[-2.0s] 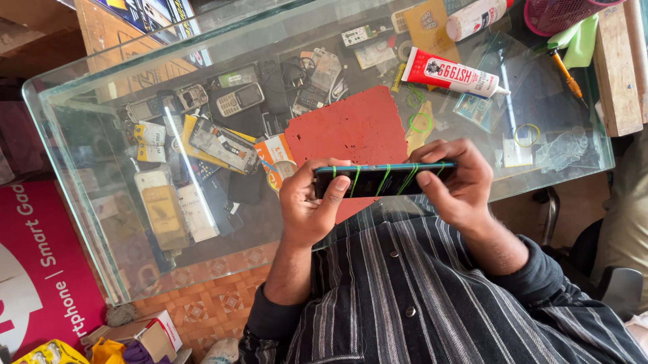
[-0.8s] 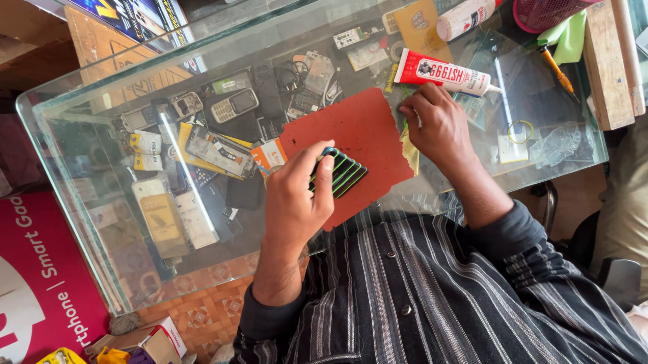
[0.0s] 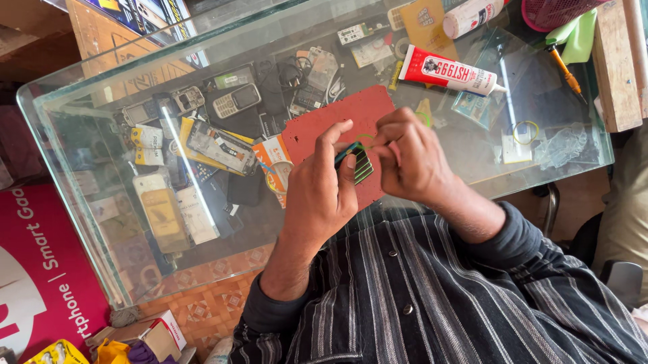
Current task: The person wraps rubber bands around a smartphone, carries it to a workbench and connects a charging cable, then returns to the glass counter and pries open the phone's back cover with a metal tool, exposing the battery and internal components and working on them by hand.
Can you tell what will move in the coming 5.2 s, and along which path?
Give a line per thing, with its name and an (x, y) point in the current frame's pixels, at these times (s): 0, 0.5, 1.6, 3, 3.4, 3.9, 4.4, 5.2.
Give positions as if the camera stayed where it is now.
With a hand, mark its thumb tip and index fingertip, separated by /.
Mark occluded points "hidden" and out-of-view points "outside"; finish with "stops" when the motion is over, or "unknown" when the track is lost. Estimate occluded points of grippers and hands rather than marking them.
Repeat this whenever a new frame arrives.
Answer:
black smartphone with printed back: (356, 164) (353, 167) (335, 168) (325, 157) (346, 182) (364, 188) (362, 188) (339, 203)
green rubber band: (367, 141) (357, 159) hidden hidden hidden hidden hidden hidden
green rubber band: hidden hidden hidden (403, 173) (392, 164) (387, 153) (388, 152) (381, 177)
left hand: (352, 153)/(346, 121) (344, 153)/(340, 145) (274, 158)/(277, 136) (330, 138)/(331, 129) (358, 170)/(364, 160) (375, 182)/(382, 156) (373, 181)/(381, 156) (335, 201)/(365, 188)
right hand: (376, 142)/(383, 136) (367, 161)/(374, 155) (392, 176)/(380, 156) (417, 172)/(406, 161) (401, 167)/(405, 161) (393, 158)/(394, 156) (392, 157)/(395, 155) (393, 158)/(388, 171)

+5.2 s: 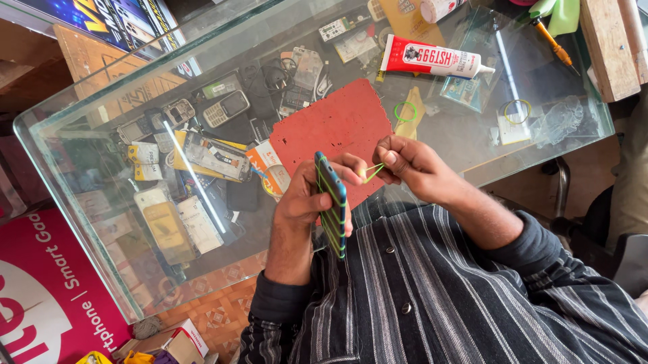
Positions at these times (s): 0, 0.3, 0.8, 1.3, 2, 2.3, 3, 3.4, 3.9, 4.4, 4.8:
black smartphone with printed back: (331, 202) (337, 208) (342, 216) (341, 165) (369, 173) (341, 170) (323, 150) (318, 155) (348, 161) (345, 160) (311, 150)
green rubber band: (373, 172) (378, 182) (388, 202) (394, 144) (370, 180) (345, 185) (322, 152) hidden hidden hidden hidden
green rubber band: (405, 111) (405, 111) (405, 111) (405, 111) (405, 111) (405, 111) (405, 111) (405, 112) (374, 124) (353, 148) (313, 143)
left hand: (326, 201)/(357, 185) (327, 209)/(352, 203) (335, 219)/(348, 216) (352, 161)/(341, 148) (374, 181)/(375, 155) (330, 158)/(325, 146) (265, 133)/(270, 124) (291, 133)/(286, 134) (364, 147)/(350, 136) (349, 144)/(343, 134) (256, 120)/(254, 110)
right hand: (384, 151)/(382, 165) (403, 148)/(394, 157) (411, 160)/(391, 163) (375, 169)/(425, 82) (358, 229)/(387, 102) (349, 203)/(371, 120) (378, 176)/(382, 169) (412, 128)/(414, 121) (390, 138)/(397, 130) (378, 160)/(382, 153) (383, 169)/(390, 167)

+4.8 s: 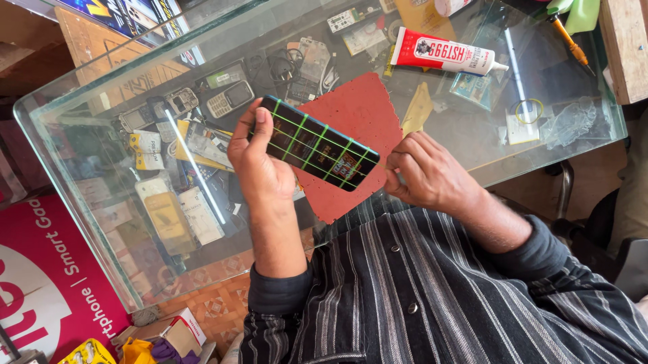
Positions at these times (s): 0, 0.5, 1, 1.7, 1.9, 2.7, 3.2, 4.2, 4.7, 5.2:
black smartphone with printed back: (316, 144) (333, 143) (336, 152) (324, 146) (325, 145) (325, 147) (326, 163) (324, 160) (323, 167) (350, 258)
yellow rubber band: (529, 111) (529, 111) (529, 111) (530, 118) (513, 165) hidden hidden hidden hidden hidden
red and white glue tube: (446, 54) (446, 54) (446, 54) (446, 54) (446, 54) (446, 54) (446, 54) (435, 52) (476, 76) (457, 127)
white bottle with red cap: (453, 5) (453, 5) (453, 5) (453, 5) (453, 5) (453, 5) (520, 23) (550, 18) stops
left hand: (261, 112)/(259, 101) (287, 117)/(279, 108) (281, 124)/(277, 121) (291, 137)/(318, 110) (286, 138)/(319, 111) (278, 142)/(317, 114) (279, 163)/(316, 131) (279, 158)/(313, 128) (289, 164)/(309, 135) (365, 259)/(343, 232)
right hand: (389, 165)/(396, 163) (386, 168)/(385, 137) (388, 163)/(383, 145) (513, 123)/(522, 122) (516, 171)/(518, 170) (419, 92)/(437, 21) (494, 32)/(505, 21) (433, 74)/(443, 23) (482, 83)/(455, 80) (393, 235)/(371, 207)

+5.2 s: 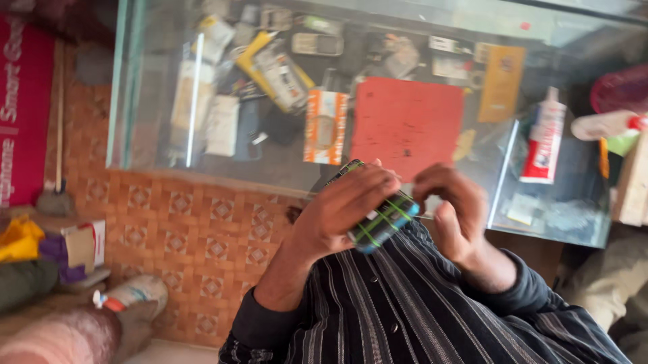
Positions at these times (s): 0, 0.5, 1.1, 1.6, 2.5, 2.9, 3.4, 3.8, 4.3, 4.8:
black smartphone with printed back: (377, 210) (207, 275) (51, 203) outside outside outside outside outside outside outside
left hand: (385, 220)/(391, 182) (222, 276)/(222, 258) (45, 215)/(89, 191) outside outside outside outside outside outside outside
right hand: (436, 203)/(413, 181) (186, 284)/(179, 269) (59, 187)/(52, 181) outside outside outside outside outside outside outside

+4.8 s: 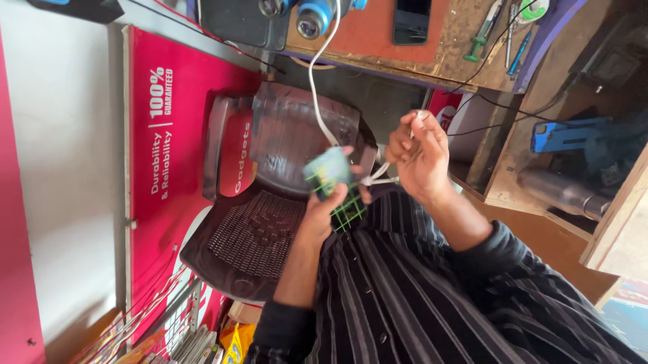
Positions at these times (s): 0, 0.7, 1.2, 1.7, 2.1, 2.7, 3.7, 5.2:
black smartphone with printed back: (334, 190) (352, 187) (285, 152) (303, 138) (307, 136) (304, 137) (292, 150) (390, 30)
white multi-head charging cable: (373, 176) (393, 156) (401, 158) (412, 141) (407, 171) (407, 162) (405, 161) (376, 86)
blue smartphone: (411, 19) (411, 19) (411, 19) (411, 19) (411, 19) (411, 19) (411, 19) (461, 81)
left hand: (342, 188)/(351, 161) (355, 203)/(384, 177) (233, 154)/(281, 121) (233, 133)/(287, 97) (235, 127)/(285, 96) (235, 134)/(281, 100) (239, 177)/(285, 127) outside
right hand: (420, 118)/(408, 120) (434, 134)/(420, 111) (425, 149)/(414, 139) (403, 161)/(396, 148) (398, 174)/(394, 167) (395, 165)/(401, 165) (387, 169)/(391, 173) (426, 80)/(476, 69)

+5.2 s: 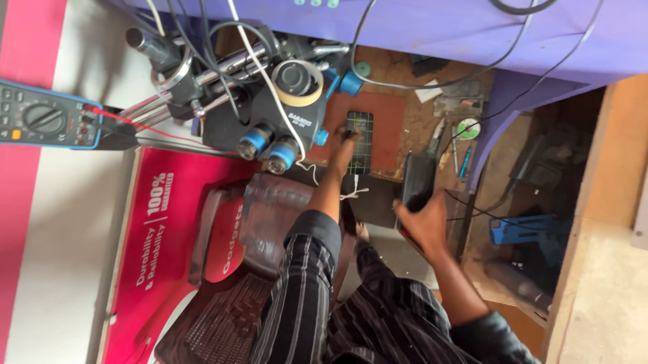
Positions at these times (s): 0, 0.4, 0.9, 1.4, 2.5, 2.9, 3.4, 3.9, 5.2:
black smartphone with printed back: (358, 143) (364, 130) (365, 133) (365, 133) (384, 126) (384, 134) (384, 134) hidden hidden
white multi-head charging cable: (346, 194) (346, 194) (346, 194) (340, 205) (345, 174) (345, 174) (345, 174) (345, 174) hidden
blue smartphone: (417, 187) (414, 236) (406, 282) outside (435, 238) (434, 332) outside outside outside
left hand: (370, 109)/(367, 105) (374, 104)/(358, 97) (365, 171)/(370, 159) (389, 212)/(359, 191) (404, 129)/(376, 139) (403, 305)/(437, 302) outside outside outside
right hand: (386, 188)/(427, 179) (389, 249)/(419, 224) (380, 299)/(418, 268) outside (406, 254)/(459, 232) outside/(464, 336) outside outside outside

